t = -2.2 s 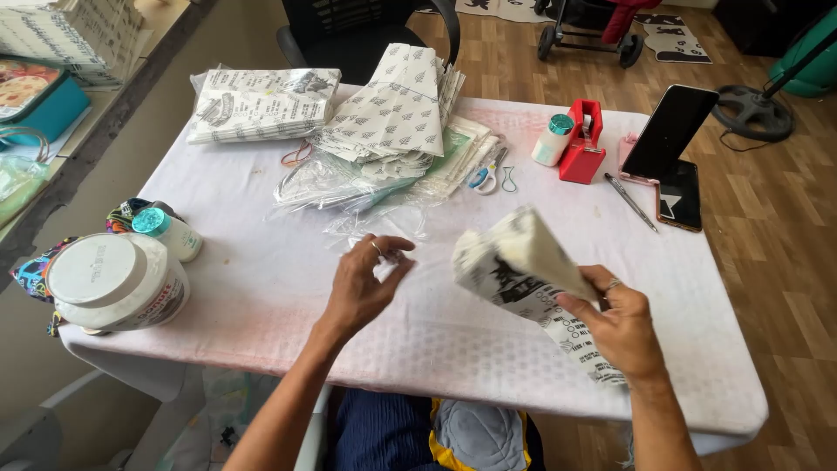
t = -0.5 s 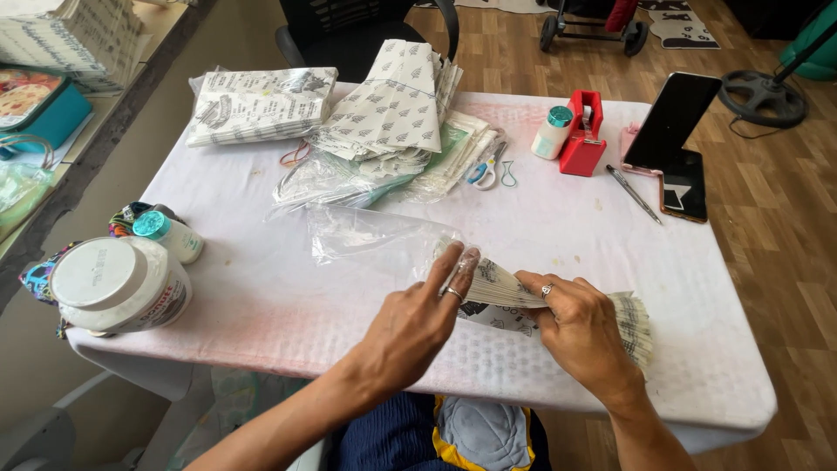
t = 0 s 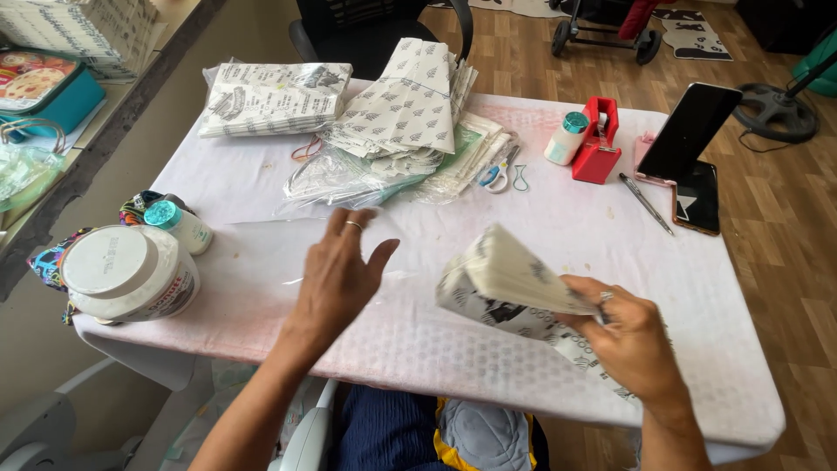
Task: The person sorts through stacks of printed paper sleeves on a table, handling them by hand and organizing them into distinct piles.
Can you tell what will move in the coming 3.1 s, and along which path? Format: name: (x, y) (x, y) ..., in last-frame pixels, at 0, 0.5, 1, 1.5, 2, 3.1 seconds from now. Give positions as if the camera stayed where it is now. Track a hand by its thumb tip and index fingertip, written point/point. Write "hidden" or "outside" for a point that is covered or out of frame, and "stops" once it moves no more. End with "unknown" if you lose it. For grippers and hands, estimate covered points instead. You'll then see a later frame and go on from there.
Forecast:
stack of printed paper sleeves: (536, 304) (548, 268) (538, 243) (547, 239) (550, 244) (576, 258)
clear plastic bag: (294, 249) (274, 230) (300, 221) (312, 142) (312, 152) (330, 145)
left hand: (395, 244)/(373, 214) (321, 243)/(337, 210) (334, 239)/(344, 225) (332, 173)/(330, 156) (325, 200)/(336, 199) (277, 98)/(273, 116)
right hand: (559, 318)/(559, 279) (572, 275)/(583, 242) (556, 250)/(565, 223) (564, 257)/(577, 230) (567, 260)/(579, 236) (584, 271)/(600, 251)

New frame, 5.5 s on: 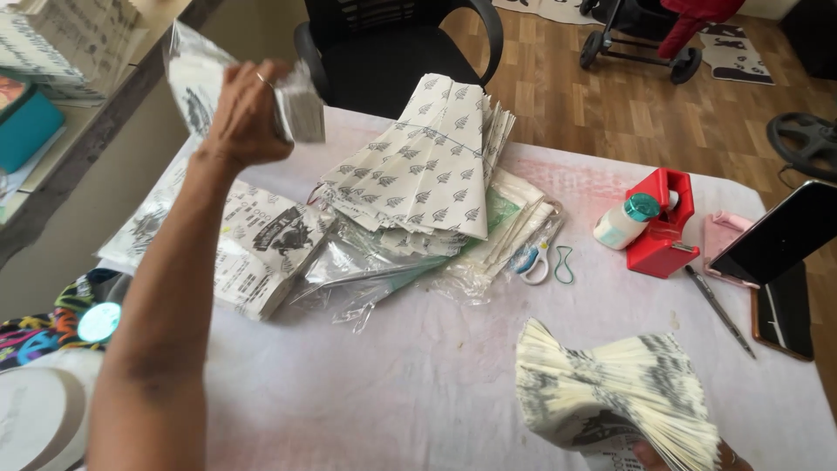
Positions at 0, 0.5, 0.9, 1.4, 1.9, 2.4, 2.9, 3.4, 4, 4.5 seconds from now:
stack of printed paper sleeves: (615, 399) (620, 422) (581, 425) (603, 420) (623, 460) (623, 460) (623, 460) (623, 460) (607, 426) (599, 431)
stack of printed paper sleeves: (242, 94) (336, 384) (405, 431) (424, 435) (414, 439) outside outside outside stops
clear plastic bag: (229, 85) (343, 388) (412, 429) (433, 431) (421, 423) (399, 429) (347, 370) (327, 412) (302, 399) (302, 399)
left hand: (280, 133)/(285, 76) outside/(465, 459) outside (370, 377)/(347, 341) (372, 373)/(332, 346) (368, 438)/(345, 381) (275, 363)/(273, 378) (342, 364)/(331, 351) (545, 401)/(515, 321) (510, 415)/(510, 324)
right hand: (659, 448)/(695, 424) (641, 420)/(641, 368) (569, 408)/(576, 384) (578, 408)/(581, 362) outside outside outside (655, 460)/(663, 402) (612, 435)/(616, 386) (581, 460)/(615, 375)

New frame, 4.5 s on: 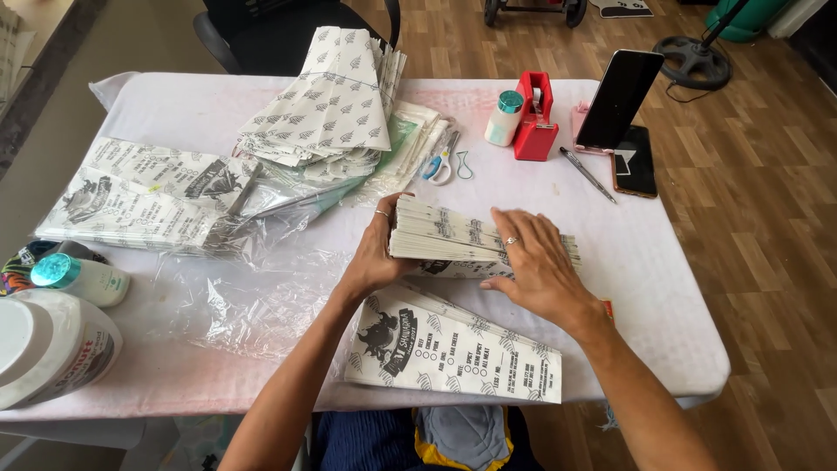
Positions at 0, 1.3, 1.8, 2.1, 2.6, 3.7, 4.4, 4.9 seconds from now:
stack of printed paper sleeves: (477, 245) (479, 259) (453, 291) (424, 268) (469, 267) (507, 207) (512, 262) (489, 234)
clear plastic bag: (255, 294) (255, 294) (270, 292) (224, 296) (164, 253) (452, 58) (422, 144) (452, 192)
left hand: (420, 263)/(410, 198) (365, 284)/(348, 253) (284, 235)/(283, 236) (289, 287)/(330, 207) (304, 317)/(364, 215) (454, 181)/(399, 145) (500, 182)/(508, 171) (492, 229)/(433, 227)
right hand: (482, 286)/(491, 213) (491, 256)/(503, 237) (470, 292)/(477, 271) (443, 270)/(454, 246) (469, 263)/(467, 247) (496, 192)/(513, 181) (501, 229)/(505, 219) (495, 219)/(498, 207)

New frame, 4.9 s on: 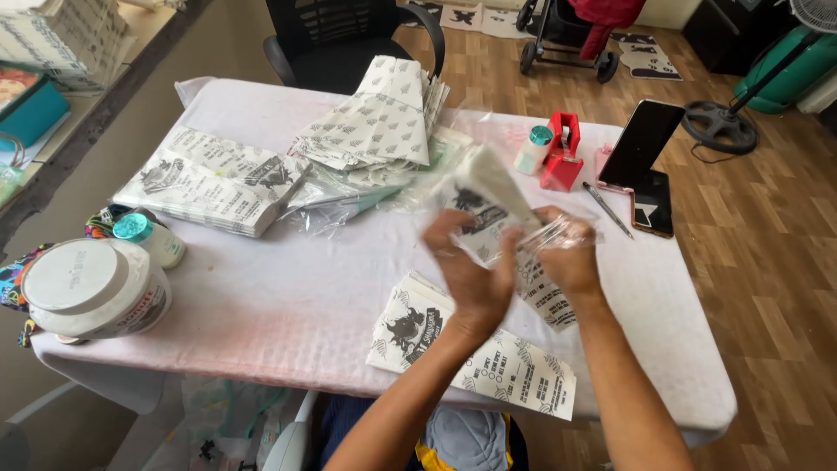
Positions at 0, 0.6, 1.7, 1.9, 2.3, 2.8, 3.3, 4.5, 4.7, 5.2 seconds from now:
stack of printed paper sleeves: (513, 235) (525, 222) (492, 263) (484, 270) (488, 253) stops
stack of printed paper sleeves: (473, 351) (460, 361) (469, 365) (469, 365) (469, 365) (469, 361) (471, 327) (531, 310) (533, 300) (531, 300)
clear plastic bag: (484, 196) (512, 176) (465, 252) (458, 255) (439, 241) (447, 235) (468, 242) stops
left hand: (517, 227)/(467, 218) (572, 341)/(502, 276) (468, 256)/(491, 231) (487, 261)/(505, 244) (496, 265)/(510, 234) (495, 245)/(519, 220) (414, 321)/(469, 275) (521, 343)/(503, 304) (523, 350)/(496, 271) (518, 334)/(503, 303)
right hand: (518, 228)/(522, 217) (517, 221)/(536, 202) (523, 292)/(527, 255) (509, 289)/(524, 269) (502, 363)/(521, 323) (484, 378)/(506, 334) (490, 347)/(493, 312) (512, 348)/(514, 311) (537, 370)/(582, 280) (522, 330)/(525, 305)

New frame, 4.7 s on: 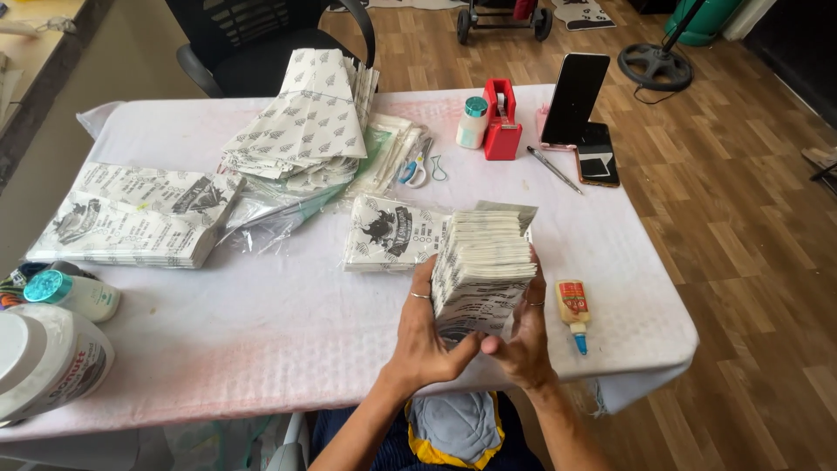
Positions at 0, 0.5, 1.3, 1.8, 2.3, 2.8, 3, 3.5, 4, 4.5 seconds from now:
stack of printed paper sleeves: (425, 237) (425, 237) (425, 237) (425, 237) (441, 289) (442, 286) (437, 283) (436, 284) (438, 271) (443, 264)
stack of printed paper sleeves: (481, 277) (483, 276) (567, 240) (652, 232) (622, 280) (649, 276) (629, 288) (555, 313) (568, 315) (568, 314)
clear plastic bag: (399, 233) (399, 233) (399, 233) (410, 234) (411, 258) (409, 256) (404, 254) (404, 255) (418, 253) (419, 250)
left hand: (479, 330)/(440, 255) (475, 313)/(455, 285) (565, 258)/(535, 233) (500, 225)/(483, 220) (485, 245)/(502, 244) (474, 251)/(487, 268) (455, 248)/(462, 259) (454, 234)/(487, 243) (514, 226)/(515, 248) (488, 236)/(521, 247)
right hand: (492, 348)/(528, 247) (479, 308)/(480, 281) (614, 293)/(635, 270) (706, 281)/(718, 260) (676, 305)/(677, 285) (723, 304)/(738, 267) (711, 338)/(724, 297) (607, 338)/(614, 309) (615, 336)/(620, 318) (615, 334)/(625, 316)

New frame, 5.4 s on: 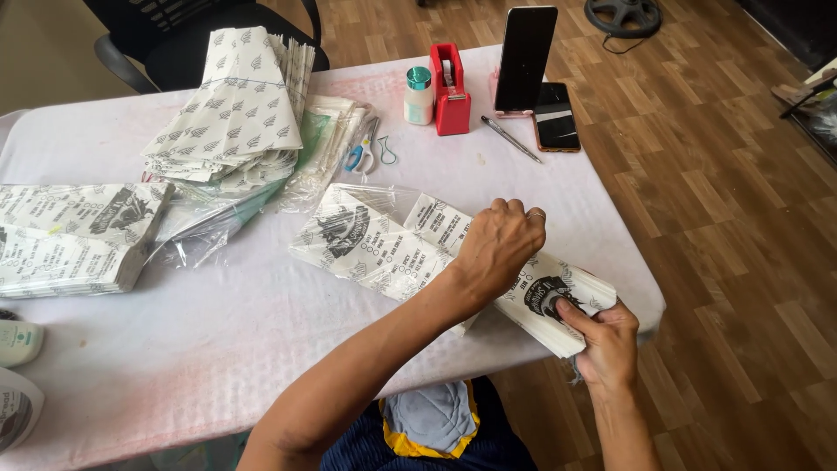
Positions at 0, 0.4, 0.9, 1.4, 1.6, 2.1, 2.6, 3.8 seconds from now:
stack of printed paper sleeves: (386, 258) (381, 275) (386, 291) (364, 322) (355, 321) stops
stack of printed paper sleeves: (507, 268) (504, 283) (492, 282) (475, 295) (473, 291) (475, 294) (461, 294) (424, 286)
clear plastic bag: (377, 238) (378, 261) (373, 269) (353, 299) (352, 295) (357, 292) (357, 291) (331, 296)
left hand: (499, 238)/(520, 229) (493, 275)/(518, 266) (343, 185)/(339, 203) (327, 225)/(308, 229) (333, 212)/(346, 214) (389, 222)/(391, 228) (427, 253)/(411, 241) (336, 243)/(343, 221)
right hand: (561, 304)/(568, 288) (558, 317)/(566, 283) (552, 306)/(556, 283) (528, 310)/(529, 278) (532, 304)/(536, 271) (528, 305)/(528, 268) (520, 310)/(525, 280) (476, 304)/(476, 281)

